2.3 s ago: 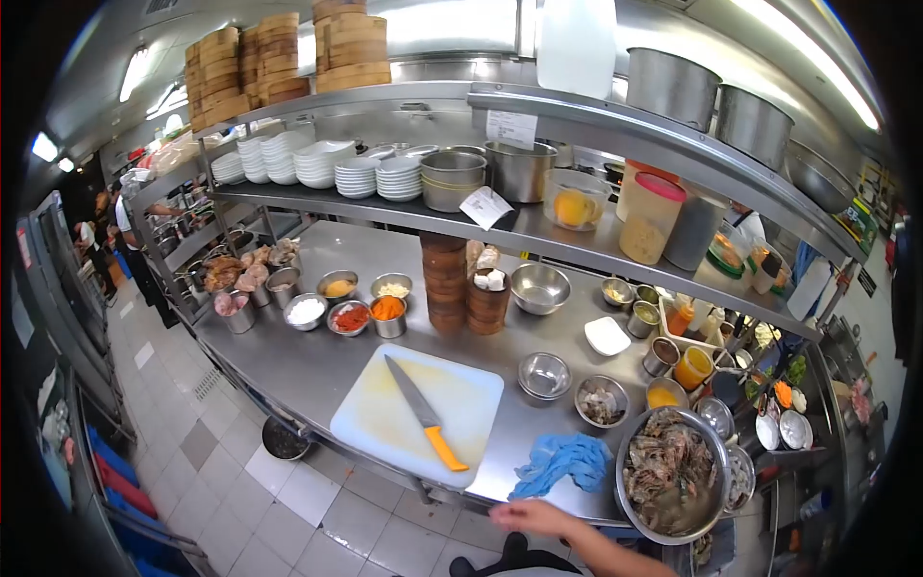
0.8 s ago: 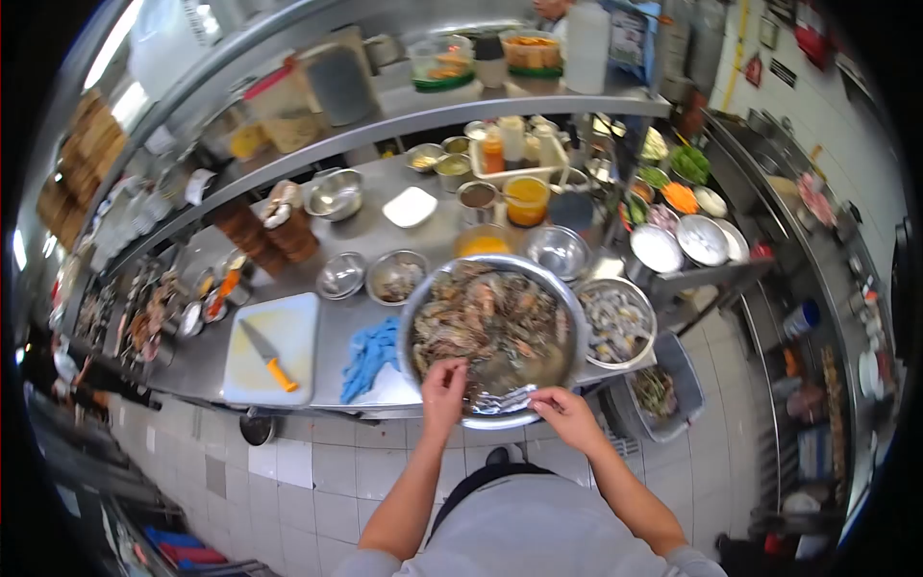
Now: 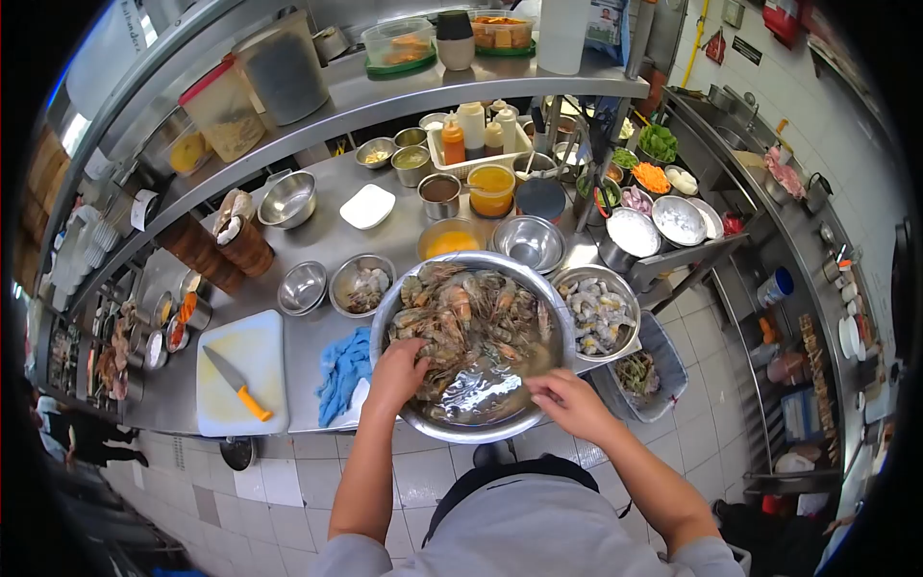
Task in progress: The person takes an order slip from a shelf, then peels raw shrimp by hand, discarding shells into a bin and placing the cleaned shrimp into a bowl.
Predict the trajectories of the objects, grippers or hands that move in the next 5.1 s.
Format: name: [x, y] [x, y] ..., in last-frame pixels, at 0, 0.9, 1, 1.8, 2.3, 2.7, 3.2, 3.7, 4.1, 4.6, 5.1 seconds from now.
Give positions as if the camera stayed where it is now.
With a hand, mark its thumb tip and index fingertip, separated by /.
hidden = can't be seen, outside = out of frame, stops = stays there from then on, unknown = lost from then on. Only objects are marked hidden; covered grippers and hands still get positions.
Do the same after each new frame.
raw shrimp: hidden [680, 347] [683, 347] [698, 333] [690, 328] [686, 337] [691, 320] [688, 329] [650, 326] hidden hidden
left hand: [427, 359]/[422, 341] [678, 351]/[684, 332] [677, 349]/[681, 331] [694, 335]/[693, 321] [691, 334]/[687, 319] [685, 341]/[687, 330] [695, 325]/[693, 323] [692, 329]/[684, 323] [660, 325]/[650, 321] [516, 335]/[509, 326] [431, 387]/[421, 373]
right hand: [537, 397]/[530, 379] [677, 350]/[676, 344] [680, 348]/[682, 342] [702, 333]/[697, 335] [689, 328]/[686, 330] [688, 338]/[684, 338] [693, 338]/[691, 321] [694, 334]/[688, 339] [680, 328]/[678, 330] [671, 382]/[670, 374] [669, 370]/[666, 367]

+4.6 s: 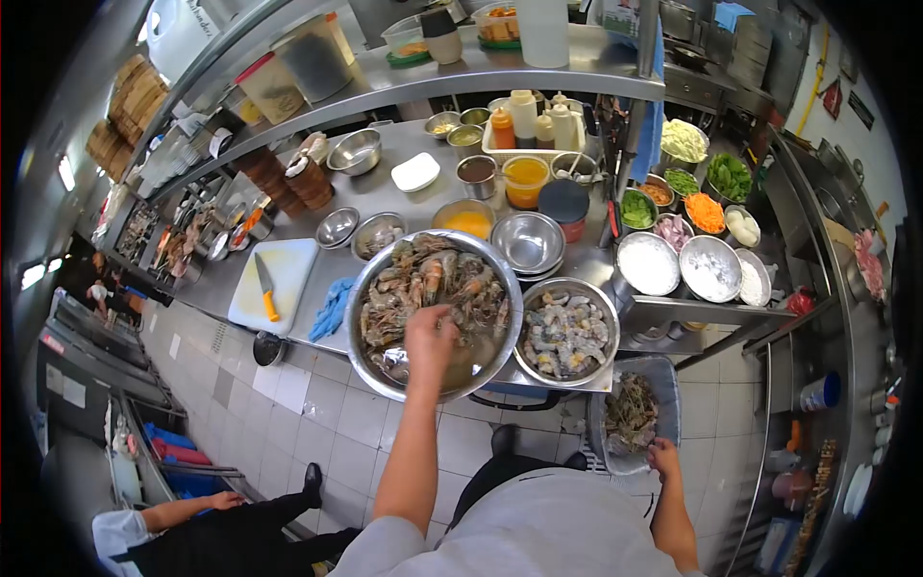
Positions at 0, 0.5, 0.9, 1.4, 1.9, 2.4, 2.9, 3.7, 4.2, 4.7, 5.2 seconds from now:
raw shrimp: hidden hidden [632, 381] [659, 381] [673, 392] [680, 393] [672, 393] [689, 380] [670, 393] hidden hidden
left hand: [450, 317]/[446, 307] [377, 335]/[374, 321] [492, 341]/[486, 290] [653, 387]/[672, 364] [668, 397]/[676, 376] [676, 400]/[689, 394] [672, 404]/[683, 388] [693, 384]/[694, 369] [671, 398]/[667, 385] [583, 346]/[584, 330] [428, 338]/[417, 335]
right hand: [648, 444]/[653, 436] [649, 430]/[648, 425] [628, 391]/[633, 365] [657, 388]/[661, 382] [673, 395]/[676, 398] [685, 397]/[680, 396] [686, 395]/[682, 399] [689, 397]/[680, 395] [682, 396]/[683, 396] [657, 434]/[672, 420] [659, 433]/[665, 422]

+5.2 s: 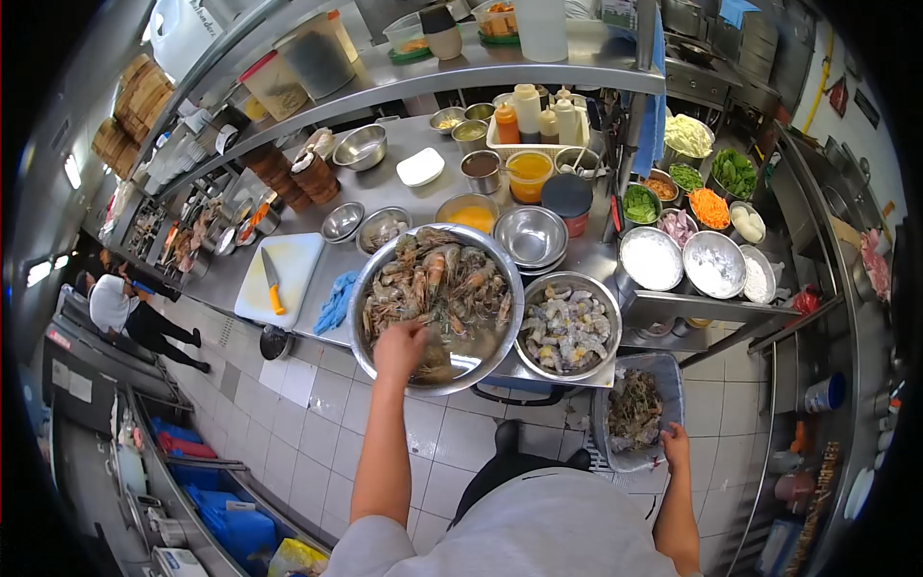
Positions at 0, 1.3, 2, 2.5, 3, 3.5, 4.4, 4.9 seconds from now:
raw shrimp: [420, 326] [674, 377] [684, 385] [682, 384] [683, 384] [679, 392] [655, 398] [676, 396]
left hand: [429, 331]/[419, 328] [663, 377]/[684, 359] [679, 392]/[686, 373] [683, 392]/[694, 380] [672, 390]/[691, 368] [673, 385]/[674, 392] [665, 385]/[662, 391] [676, 387]/[676, 379]
right hand: [661, 430]/[668, 420] [662, 386]/[668, 372] [683, 386]/[684, 388] [690, 384]/[680, 379] [706, 382]/[697, 374] [684, 396]/[692, 375] [670, 388]/[672, 393] [684, 388]/[681, 385]

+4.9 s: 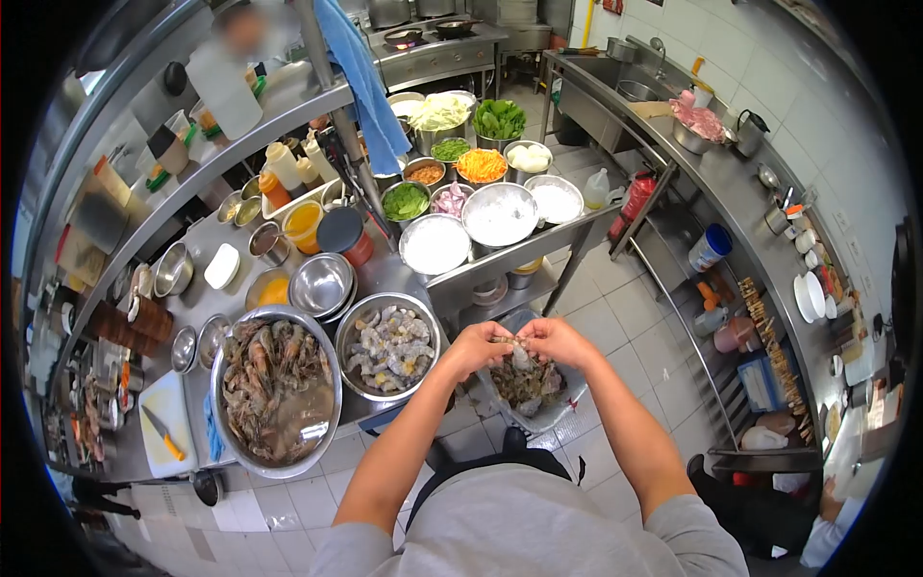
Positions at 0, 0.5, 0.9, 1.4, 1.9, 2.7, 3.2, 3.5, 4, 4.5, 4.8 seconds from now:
raw shrimp: [519, 352] [505, 342] [500, 346] [500, 348] [497, 357] [492, 364] [478, 379] [440, 385] [196, 354] hidden hidden
left hand: [512, 345]/[511, 337] [501, 335]/[503, 332] [498, 342]/[501, 340] [494, 333]/[498, 330] [496, 339]/[499, 334] [494, 370]/[490, 362] [474, 358]/[478, 354] [431, 360]/[435, 357] [179, 355]/[181, 347] [232, 395]/[227, 389] [256, 369]/[247, 360]
right hand: [523, 341]/[519, 340] [507, 342]/[510, 336] [507, 341]/[507, 339] [505, 344]/[506, 343] [542, 341]/[537, 321] [501, 368]/[507, 362] [532, 345]/[532, 347] [544, 379]/[545, 359] [544, 410]/[543, 397] [534, 403]/[539, 404] [550, 389]/[556, 385]

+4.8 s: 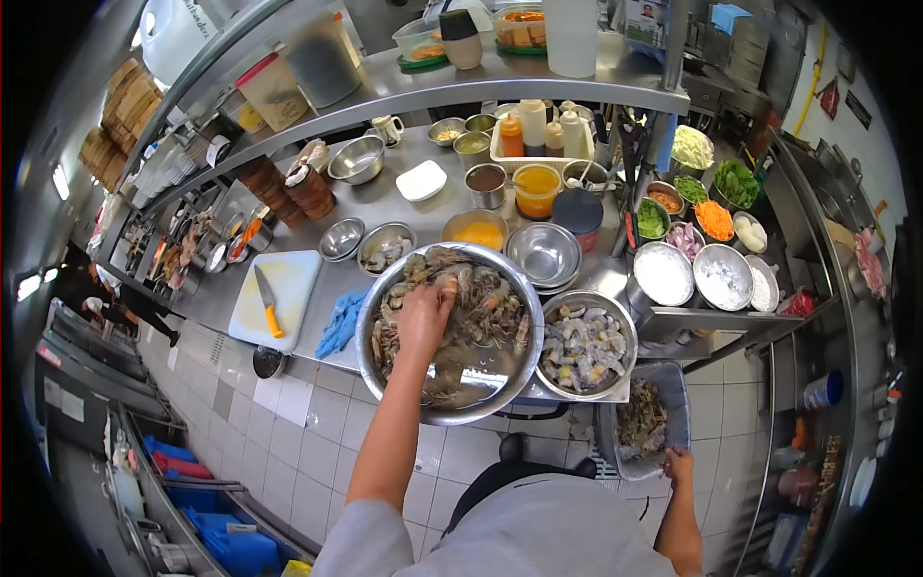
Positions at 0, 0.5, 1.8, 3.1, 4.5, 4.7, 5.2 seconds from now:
large pinkish raw shrimp: [456, 280] [439, 275] [694, 399] [689, 406] [681, 407] [667, 406] [670, 415]
left hand: [447, 303]/[441, 289] [432, 284]/[433, 268] [688, 397]/[704, 384] [700, 420]/[710, 402] [689, 401]/[685, 398] [677, 405]/[673, 409] [678, 406]/[677, 405]
right hand: [667, 447]/[671, 447] [688, 415]/[688, 409] [689, 403]/[689, 403] [702, 403]/[692, 400] [690, 415]/[698, 394] [683, 416]/[688, 397] [684, 401]/[681, 398]

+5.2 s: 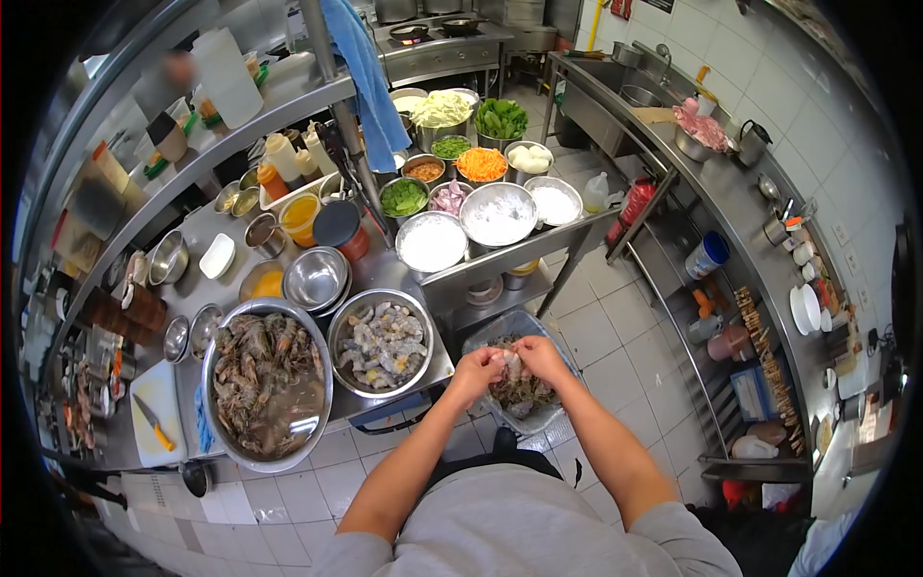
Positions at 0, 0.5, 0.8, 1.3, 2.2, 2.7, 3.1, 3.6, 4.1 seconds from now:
large pinkish raw shrimp: [512, 365] [502, 359] [503, 361] [505, 348] [503, 366] [381, 328] [378, 305] stops
raw shrimp: hidden hidden hidden hidden hidden hidden hidden [259, 398] [421, 329]
left hand: [504, 357]/[506, 355] [502, 355]/[499, 356] [503, 362]/[501, 358] [500, 355]/[497, 345] [495, 372]/[492, 367] [379, 343]/[369, 325] [265, 396]/[260, 391] [247, 387]/[236, 372] [412, 337]/[407, 314]
right hand: [514, 347]/[511, 346] [509, 361]/[511, 354] [514, 351]/[512, 349] [514, 360]/[511, 365] [547, 365]/[548, 365] [541, 384]/[543, 375] [520, 379]/[518, 373] [471, 363]/[468, 354] [428, 345]/[429, 324]

